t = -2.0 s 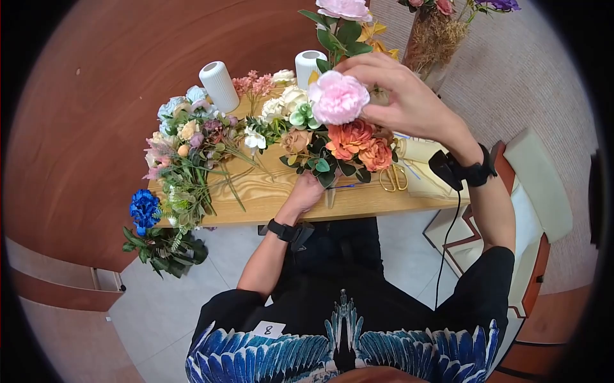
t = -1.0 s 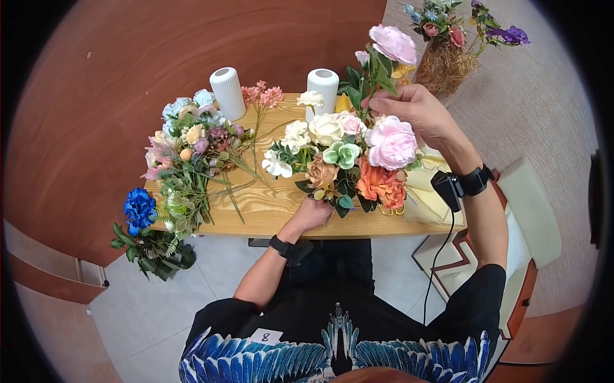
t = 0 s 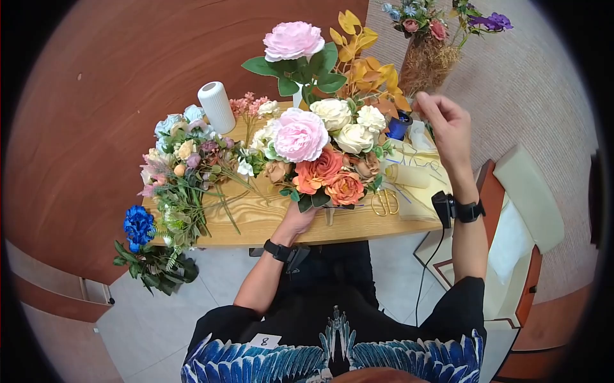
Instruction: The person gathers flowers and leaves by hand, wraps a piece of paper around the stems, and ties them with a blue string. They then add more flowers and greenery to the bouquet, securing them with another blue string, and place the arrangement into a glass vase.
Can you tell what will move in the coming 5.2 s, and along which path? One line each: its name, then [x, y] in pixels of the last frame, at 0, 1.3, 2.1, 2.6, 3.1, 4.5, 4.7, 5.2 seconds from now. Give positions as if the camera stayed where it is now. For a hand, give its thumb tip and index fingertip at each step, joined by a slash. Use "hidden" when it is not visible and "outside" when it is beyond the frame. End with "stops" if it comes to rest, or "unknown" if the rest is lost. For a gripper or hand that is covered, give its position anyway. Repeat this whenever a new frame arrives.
pink, orange and cream rose bouquet: [321, 148] [322, 136] [332, 89] [325, 106] [331, 123] [343, 119] [339, 120] [348, 119]
left hand: [326, 197]/[325, 184] [324, 192]/[326, 174] [334, 167]/[334, 150] [327, 160]/[326, 155] [328, 171]/[329, 159] [326, 174]/[327, 166] [329, 173]/[330, 164] [338, 165]/[337, 156]
right hand: [421, 99]/[415, 106] [331, 198]/[332, 190] [328, 182]/[328, 179] [332, 187]/[331, 183] [347, 162]/[348, 151] [345, 172]/[347, 167] [347, 173]/[350, 169] [355, 168]/[357, 163]

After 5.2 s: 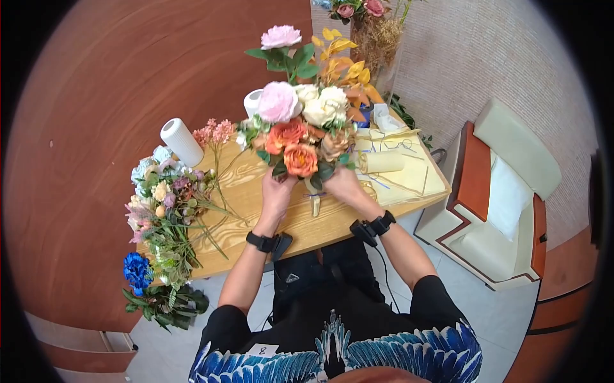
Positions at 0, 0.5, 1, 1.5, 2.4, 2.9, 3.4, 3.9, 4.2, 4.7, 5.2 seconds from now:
pink, orange and cream rose bouquet: [297, 124] [313, 96] [344, 32] [332, 39] [324, 66] [324, 64] [314, 67] [314, 63] [319, 67] [298, 67] [294, 67]
left hand: [299, 172]/[296, 163] [308, 134]/[305, 122] [326, 49]/[320, 38] [318, 56]/[315, 49] [318, 85]/[315, 80] [318, 86]/[313, 81] [313, 86]/[310, 77] [315, 85]/[310, 81] [318, 86]/[314, 84] [297, 93]/[296, 89] [298, 94]/[297, 90]
right hand: [315, 171]/[318, 165] [327, 139]/[324, 122] [354, 63]/[351, 61] [333, 62]/[333, 52] [328, 93]/[331, 82] [327, 91]/[331, 88] [326, 82]/[326, 77] [326, 82]/[327, 75] [332, 92]/[333, 82] [309, 93]/[312, 85] [307, 85]/[308, 78]

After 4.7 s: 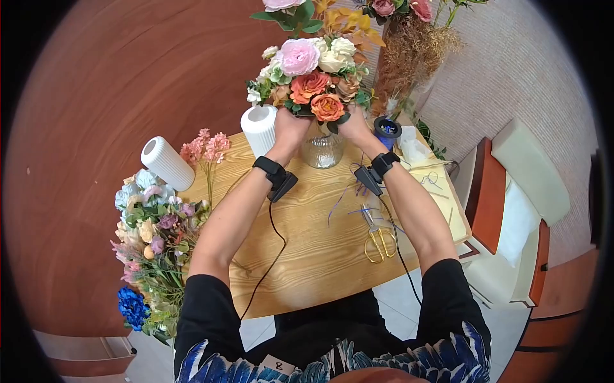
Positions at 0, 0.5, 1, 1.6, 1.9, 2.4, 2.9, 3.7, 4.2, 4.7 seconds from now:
pink, orange and cream rose bouquet: [315, 77] [310, 77] [316, 73] [323, 70] [324, 71] [323, 71] [327, 71] stops
left hand: [313, 114]/[310, 107] [314, 115]/[312, 109] [314, 113]/[311, 108] [312, 112]/[305, 106] [323, 120]/[308, 110] [335, 137]/[308, 113] [334, 134]/[307, 111] [316, 103]/[309, 95] stops
right hand: [328, 113]/[331, 101] [327, 105]/[329, 94] [328, 101]/[327, 102] [331, 103]/[332, 111] [330, 103]/[331, 109] [334, 106]/[336, 110] [336, 103]/[336, 105] stops

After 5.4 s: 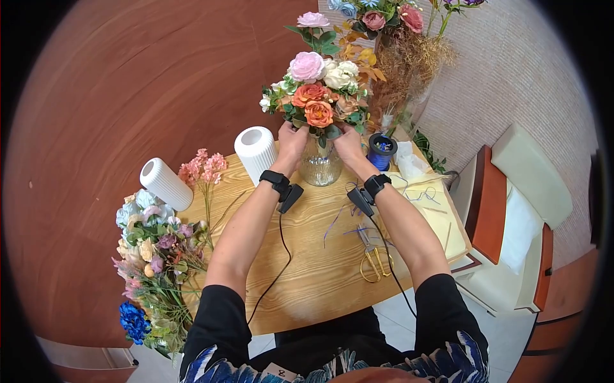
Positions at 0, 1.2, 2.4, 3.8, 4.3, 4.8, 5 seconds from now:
left hand: [308, 123]/[307, 121] [315, 131]/[303, 119] [325, 156]/[302, 132] stops
right hand: [325, 129]/[328, 125] [334, 126]/[333, 125] [335, 129]/[333, 130] stops

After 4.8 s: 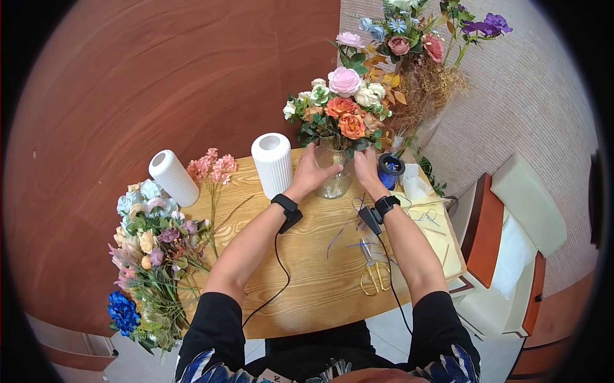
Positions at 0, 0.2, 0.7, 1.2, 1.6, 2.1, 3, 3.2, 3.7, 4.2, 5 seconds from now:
white ribbed vase: [273, 165] [273, 165] [273, 165] [273, 165] [273, 165] [273, 165] [273, 165] [273, 170] [256, 167] [246, 175] [246, 175]
purple and yellow flower bunch: [164, 246] [164, 246] [164, 246] [164, 246] [164, 246] [164, 246] [164, 246] [164, 246] [164, 246] [164, 246] [211, 235]
left hand: [340, 168]/[317, 142] [340, 167]/[317, 144] [328, 176]/[308, 148] [317, 328]/[319, 305] [281, 333]/[282, 327] [270, 313]/[261, 328] [261, 313]/[262, 320] [260, 314]/[261, 321] [262, 315]/[262, 319] [264, 315]/[263, 320] [256, 312]/[263, 312]
right hand: [352, 146]/[348, 147] [353, 148]/[349, 147] [368, 159]/[361, 153] [348, 284]/[339, 278] [309, 326]/[301, 321] [320, 307]/[313, 302] [269, 207]/[276, 170] [249, 170]/[260, 134] [242, 165]/[246, 140] [233, 245]/[235, 233] [260, 285]/[256, 290]

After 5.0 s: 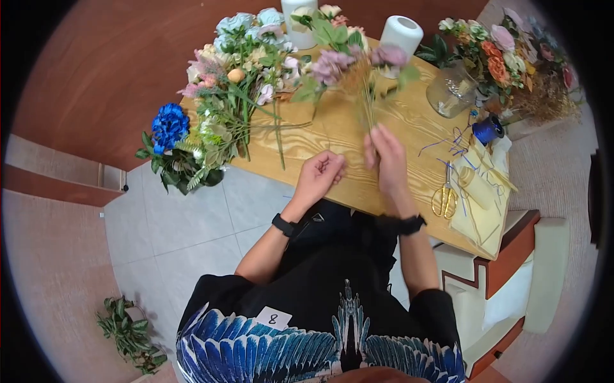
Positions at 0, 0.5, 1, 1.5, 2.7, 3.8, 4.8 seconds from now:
purple and yellow flower bunch: [353, 62] [384, 103] [372, 98] [395, 109] [382, 94] [159, 94] [342, 40]
white daisy and fern bunch: [209, 144] [209, 144] [209, 144] [209, 144] [209, 144] [275, 100] [383, 102]
left hand: [343, 161]/[346, 166] [392, 165]/[392, 150] [384, 156]/[392, 143] [390, 164]/[384, 174] [366, 156]/[367, 162] [197, 150]/[207, 148] [349, 139]/[356, 130]
right hand: [373, 132]/[363, 136] [387, 171]/[391, 154] [381, 172]/[383, 160] [385, 171]/[380, 162] [372, 162]/[361, 156] [338, 125]/[336, 117] [388, 165]/[384, 158]

